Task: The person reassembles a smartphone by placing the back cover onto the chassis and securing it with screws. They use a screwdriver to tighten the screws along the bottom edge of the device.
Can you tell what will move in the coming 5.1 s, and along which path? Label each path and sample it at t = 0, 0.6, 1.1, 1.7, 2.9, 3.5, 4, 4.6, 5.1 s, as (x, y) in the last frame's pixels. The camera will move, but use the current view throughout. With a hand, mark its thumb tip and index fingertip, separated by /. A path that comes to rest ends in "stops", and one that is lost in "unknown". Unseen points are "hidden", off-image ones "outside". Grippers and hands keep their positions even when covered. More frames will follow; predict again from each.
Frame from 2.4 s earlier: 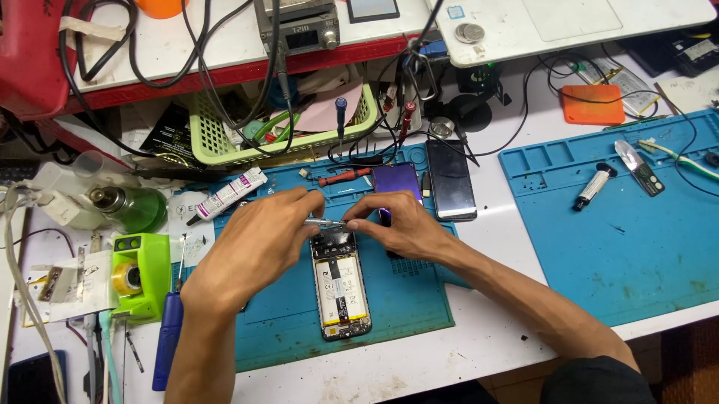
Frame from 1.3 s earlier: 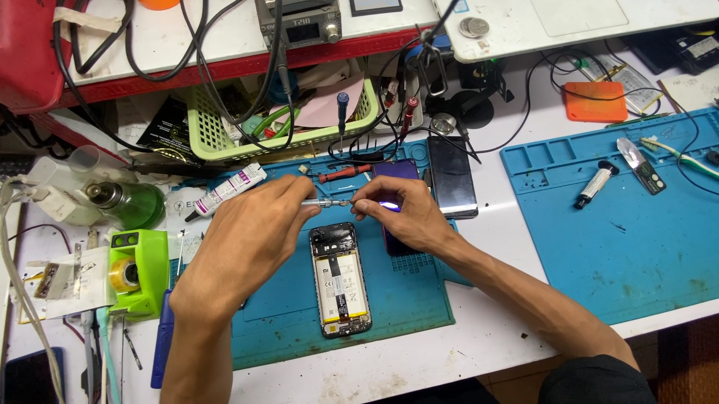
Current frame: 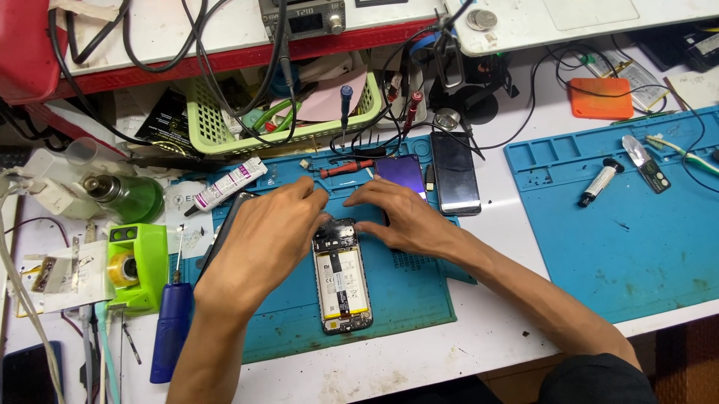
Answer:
silver precision screwdriver: (324, 218) hidden hidden hidden hidden hidden hidden (213, 278) (221, 282)
left hand: (323, 220)/(314, 213) (338, 212)/(339, 217) (339, 214)/(347, 211) (341, 215)/(340, 201) (339, 215)/(349, 203) (348, 214)/(357, 201) (320, 212)/(327, 203) (203, 296)/(209, 281) (201, 302)/(213, 280)
right hand: (354, 230)/(345, 207) (354, 252)/(354, 220) (353, 253)/(355, 220) (355, 254)/(355, 214) (358, 267)/(352, 212) (358, 266)/(354, 214) (358, 267)/(354, 219) (356, 266)/(351, 221) (351, 268)/(339, 238)

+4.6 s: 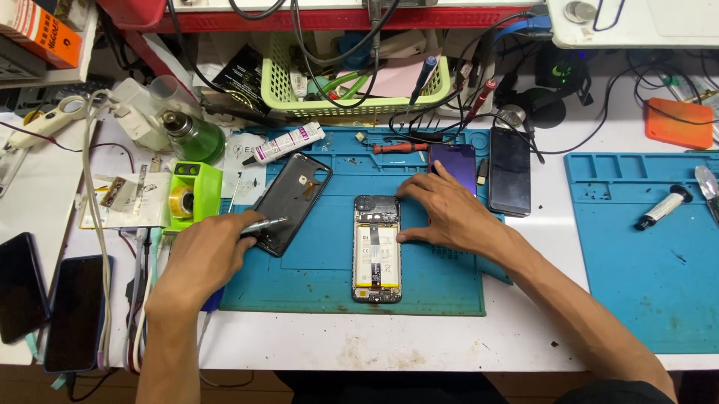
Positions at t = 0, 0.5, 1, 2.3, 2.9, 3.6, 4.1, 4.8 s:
silver precision screwdriver: (261, 226) (267, 231) (360, 298) (361, 318) (370, 315) (361, 308) (359, 309) (358, 314)
small black speaker module: hidden hidden (373, 284) (382, 295) stops
left hand: (249, 240)/(256, 228) (247, 244)/(260, 227) (338, 296)/(344, 288) (341, 303)/(352, 305) (351, 300)/(353, 306) (354, 311)/(360, 290) (348, 311)/(364, 286) (344, 311)/(359, 297)
right hand: (395, 242)/(398, 199) (392, 242)/(386, 211) (388, 294)/(375, 276) (395, 311)/(390, 288) (399, 300)/(395, 287) (401, 298)/(392, 286) (395, 296)/(393, 288) (395, 291)/(393, 289)

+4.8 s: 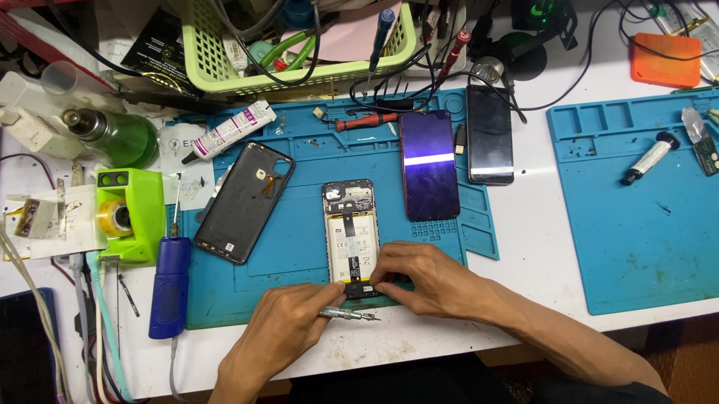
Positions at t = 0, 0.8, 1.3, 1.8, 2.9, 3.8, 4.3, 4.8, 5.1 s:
silver precision screwdriver: (339, 313) (334, 292) (341, 289) (342, 290) (342, 287) hidden hidden hidden hidden
left hand: (324, 312)/(338, 296) (328, 301)/(316, 296) (337, 300)/(328, 291) (341, 300)/(333, 291) (342, 304)/(337, 278) (310, 301)/(333, 295) (324, 299)/(329, 292) (309, 299)/(338, 282) (348, 297)/(332, 282)
right hand: (376, 287)/(374, 285) (370, 301)/(361, 283) (366, 294)/(364, 282) (367, 286)/(363, 279) (372, 274)/(370, 271) (376, 295)/(370, 290) stops

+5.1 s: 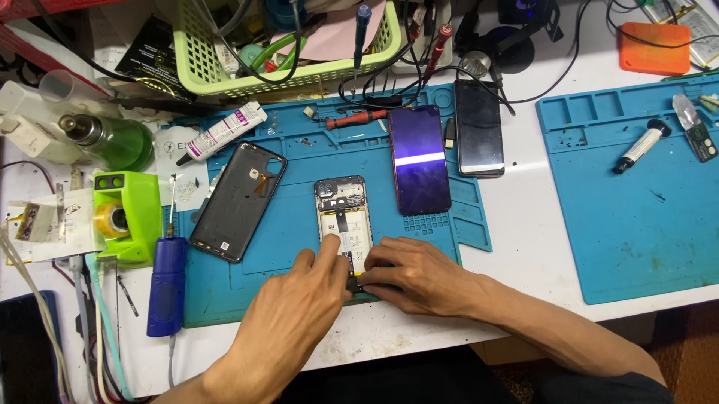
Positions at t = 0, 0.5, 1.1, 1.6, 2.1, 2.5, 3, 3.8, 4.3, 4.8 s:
left hand: (341, 291)/(324, 276) (337, 274)/(319, 280) (297, 281)/(333, 273) (299, 283)/(335, 272) (308, 279)/(335, 272) (337, 287)/(320, 281) (330, 280)/(315, 272) stops
right hand: (367, 289)/(361, 282) (366, 289)/(359, 282) (361, 289)/(356, 268) (364, 275)/(362, 275) (363, 278)/(362, 275) (365, 270)/(368, 268) (369, 262)/(372, 261) (372, 257)/(371, 262) stops

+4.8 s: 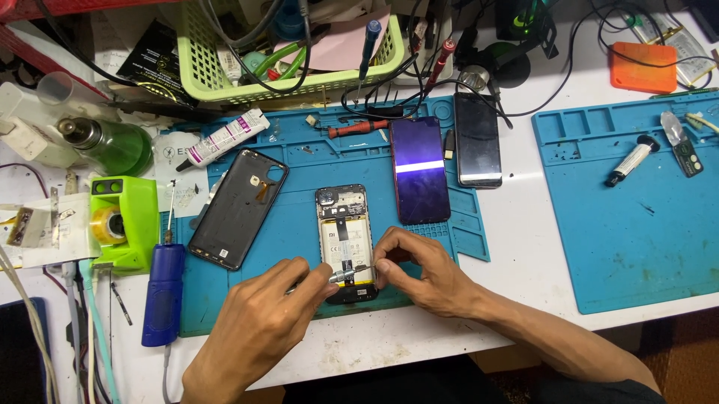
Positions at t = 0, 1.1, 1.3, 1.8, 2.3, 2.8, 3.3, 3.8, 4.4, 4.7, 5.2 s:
silver precision screwdriver: (338, 276) (311, 218) (312, 217) (315, 215) (315, 215) hidden hidden hidden hidden hidden hidden
left hand: (331, 291)/(323, 276) (306, 225)/(286, 229) (306, 223)/(286, 229) (310, 223)/(288, 228) (284, 223)/(289, 228) (311, 304)/(312, 313) (318, 301)/(333, 302) (320, 305)/(340, 294) (314, 313)/(352, 282) (333, 299)/(349, 282) (342, 301)/(354, 293)
right hand: (379, 263)/(376, 269) (366, 276)/(358, 256) (367, 275)/(359, 255) (367, 275)/(361, 256) (367, 277)/(361, 258) (366, 288)/(368, 272) (367, 290)/(369, 275) (368, 289)/(371, 274) (368, 288)/(370, 273) (367, 288)/(370, 275) (370, 297)/(361, 278)

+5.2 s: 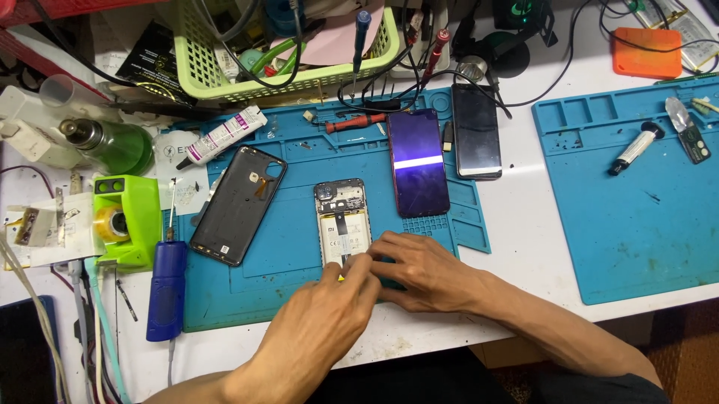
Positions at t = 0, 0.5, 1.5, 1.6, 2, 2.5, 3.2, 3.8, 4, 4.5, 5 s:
silver precision screwdriver: hidden hidden (299, 274) (279, 272) (272, 292) stops
black phone back cover: (238, 205) (238, 205) (238, 205) (238, 205) (243, 202) (247, 198) (241, 201) (368, 231) (365, 244) stops
left hand: (342, 293)/(353, 285) (341, 278)/(341, 274) (303, 280)/(288, 279) (286, 280)/(271, 275) (241, 212)/(237, 202) (245, 204)/(237, 199) (245, 221)/(222, 182) (376, 281)/(358, 260) (335, 236)/(332, 206) (322, 215)/(333, 208) (322, 208)/(331, 204)
right hand: (369, 289)/(360, 270) (364, 293)/(364, 276) (361, 295)/(366, 280) (361, 296)/(366, 281) (361, 293)/(366, 285) (362, 292)/(368, 284) (361, 296)/(364, 281) (369, 253)/(347, 245) (378, 230)/(360, 201) (369, 227)/(374, 177) (324, 238)/(317, 173)

